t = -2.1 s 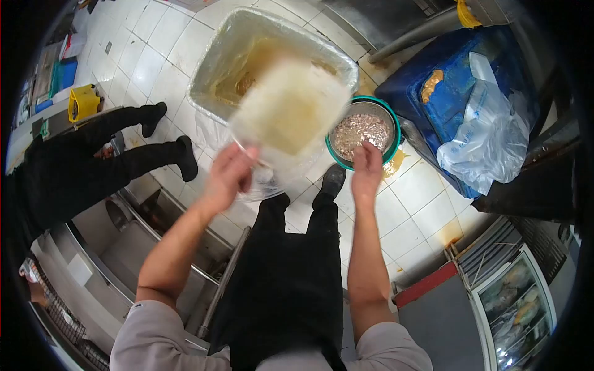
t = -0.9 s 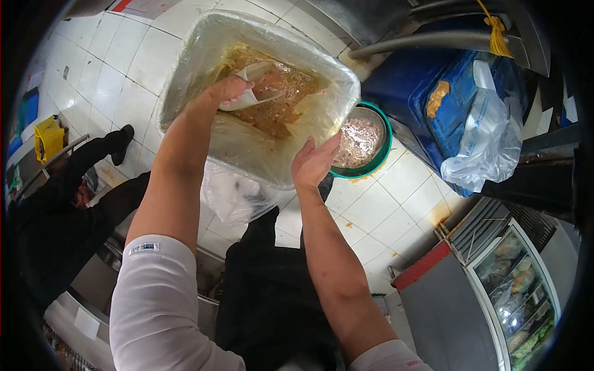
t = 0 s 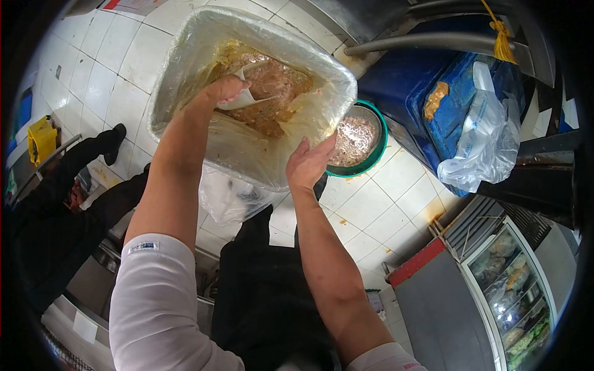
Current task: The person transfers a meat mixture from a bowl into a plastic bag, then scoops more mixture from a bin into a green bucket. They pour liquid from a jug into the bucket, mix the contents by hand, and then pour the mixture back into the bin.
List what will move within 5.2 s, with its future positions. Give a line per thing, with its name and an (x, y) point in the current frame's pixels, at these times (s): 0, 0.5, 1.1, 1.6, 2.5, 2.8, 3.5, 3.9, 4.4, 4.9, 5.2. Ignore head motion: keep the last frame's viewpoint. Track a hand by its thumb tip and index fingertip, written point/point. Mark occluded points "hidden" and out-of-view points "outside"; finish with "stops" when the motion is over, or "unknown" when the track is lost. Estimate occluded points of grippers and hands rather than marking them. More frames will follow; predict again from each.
white plastic jug scoop: (249, 85) (250, 86) (255, 86) (237, 91) (386, 215) (361, 191) (341, 167) (339, 166) (342, 166) stops
left hand: (252, 82)/(234, 94) (252, 84)/(236, 95) (243, 88)/(237, 99) (202, 108)/(205, 112) (342, 254)/(340, 247) (339, 222)/(336, 220) (325, 198)/(325, 198) (324, 194)/(324, 194) (334, 188)/(324, 188) (333, 184)/(317, 187) (337, 182)/(319, 189)
right hand: (308, 141)/(338, 130) (307, 141)/(337, 131) (307, 141)/(338, 130) (308, 144)/(338, 133) (372, 194)/(375, 185) (383, 166)/(385, 160) (357, 100)/(354, 97) (359, 100)/(356, 96) (372, 160)/(377, 156) (370, 159)/(373, 161) (368, 156)/(370, 161)

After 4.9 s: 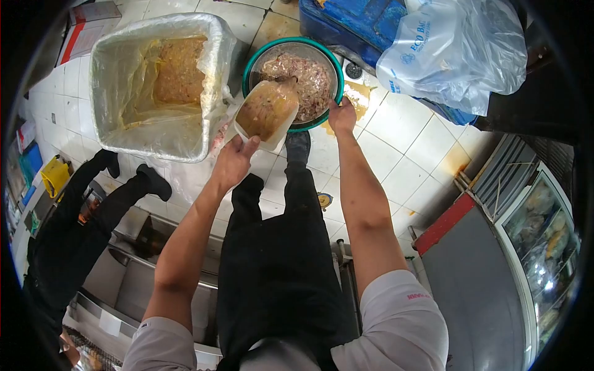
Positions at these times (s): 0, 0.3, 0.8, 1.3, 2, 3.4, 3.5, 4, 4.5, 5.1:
white plastic jug scoop: (265, 114) (267, 112) (267, 113) (259, 123) (258, 110) (117, 185) (129, 196) (193, 170) (219, 145) (190, 173)
left hand: (255, 139)/(248, 147) (257, 136)/(248, 149) (262, 132)/(247, 147) (264, 125)/(247, 142) (250, 134)/(255, 125) (116, 237)/(130, 217) (128, 245)/(140, 224) (194, 190)/(201, 185) (207, 158)/(211, 155) (193, 194)/(199, 188)
right hand: (331, 101)/(337, 103) (328, 99)/(336, 105) (328, 98)/(335, 105) (326, 98)/(332, 105) (320, 111)/(321, 114) (313, 121)/(316, 123) (312, 123)/(316, 125) (314, 114)/(318, 119) (317, 113)/(316, 119) (306, 116)/(304, 121)

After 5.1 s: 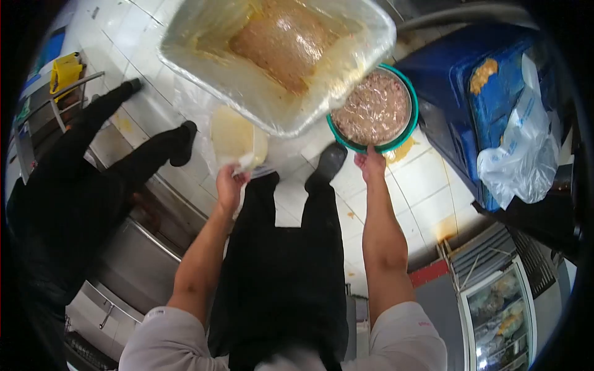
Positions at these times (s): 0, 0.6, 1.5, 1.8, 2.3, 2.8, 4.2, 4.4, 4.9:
white plastic jug scoop: (238, 141) (176, 175) (273, 29) stops
left hand: (230, 165)/(239, 161) (174, 241)/(180, 213) (269, 33)/(268, 38) (271, 37)/(266, 43) (366, 143)/(361, 137) (346, 128)/(339, 123) (337, 134)/(331, 130) stops

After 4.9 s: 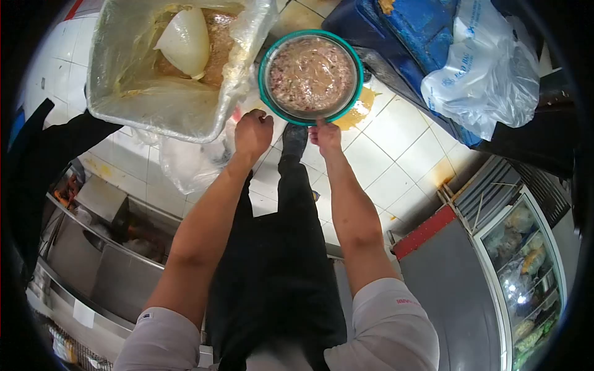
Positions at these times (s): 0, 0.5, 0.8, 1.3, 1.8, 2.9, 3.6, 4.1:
left hand: (269, 116)/(264, 114) (270, 114)/(266, 112) (272, 111)/(267, 108) (275, 107)/(270, 106) (277, 97)/(268, 91) (273, 93)/(267, 88) (270, 92)/(266, 90) (262, 94)/(261, 92)
right hand: (319, 115)/(314, 125) (326, 113)/(318, 123) (322, 114)/(316, 125) (325, 114)/(318, 126) (330, 101)/(338, 99) (331, 91)/(333, 89) (340, 85)/(337, 83) (338, 90)/(336, 89)

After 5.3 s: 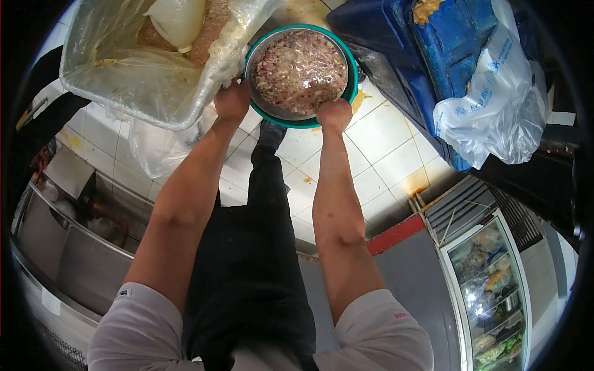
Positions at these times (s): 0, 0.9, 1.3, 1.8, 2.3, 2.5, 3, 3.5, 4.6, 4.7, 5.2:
round metal mesh strainer: (298, 74) (302, 79) (307, 78) (309, 75) (309, 75) (312, 77) (294, 125) (224, 136) (169, 111) (177, 117) (178, 108)
clear plastic bag with meat scraps: (167, 146) (167, 146) (167, 146) (167, 146) (167, 146) (156, 156) (149, 139) (129, 138) (115, 132) (115, 132) (124, 125)
left hand: (245, 79)/(238, 70) (266, 112)/(267, 114) (270, 113)/(271, 114) (276, 112)/(275, 111) (225, 134)/(221, 126) (186, 139)/(177, 130) (143, 132)/(125, 139) (121, 96)/(110, 98) (123, 142)/(124, 134) stops
right hand: (328, 106)/(330, 106) (324, 113)/(327, 111) (335, 110)/(335, 117) (328, 106)/(329, 102) (325, 113)/(331, 105) (328, 116)/(335, 105) (315, 163)/(320, 147) (253, 150)/(251, 138) (189, 107)/(193, 108) (188, 107)/(194, 107) (202, 114)/(203, 113)

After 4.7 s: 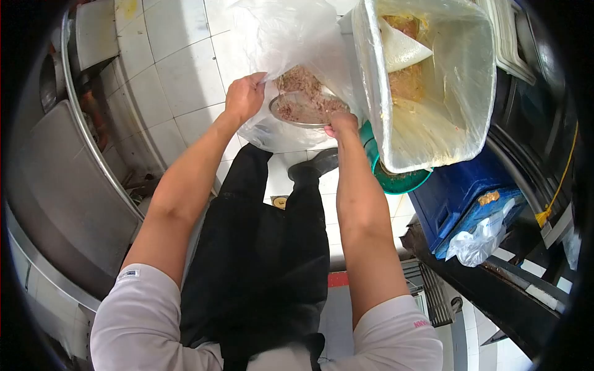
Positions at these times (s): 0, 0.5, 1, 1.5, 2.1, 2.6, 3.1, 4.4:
white plastic jug scoop: (401, 46) (401, 46) (401, 46) (401, 46) (401, 46) (401, 46) (401, 46) (402, 62)
round metal mesh strainer: (309, 109) (309, 99) (313, 112) (313, 113) (306, 100) (321, 96) (329, 120) (408, 166)
clear plastic bag with meat scraps: (295, 77) (296, 77) (306, 77) (309, 84) (300, 88) (303, 83) (309, 84) (309, 84)
left hand: (263, 82)/(266, 75) (269, 79)/(271, 73) (298, 112)/(308, 103) (294, 115)/(297, 112) (263, 98)/(258, 99) (264, 97)/(258, 98) (277, 101)/(268, 91) (425, 55)/(415, 48)
right hand: (332, 115)/(331, 116) (331, 127)/(329, 126) (327, 132)/(328, 132) (318, 131)/(322, 123) (325, 103)/(324, 100) (335, 99)/(332, 102) (324, 146)/(322, 147) (380, 183)/(385, 177)

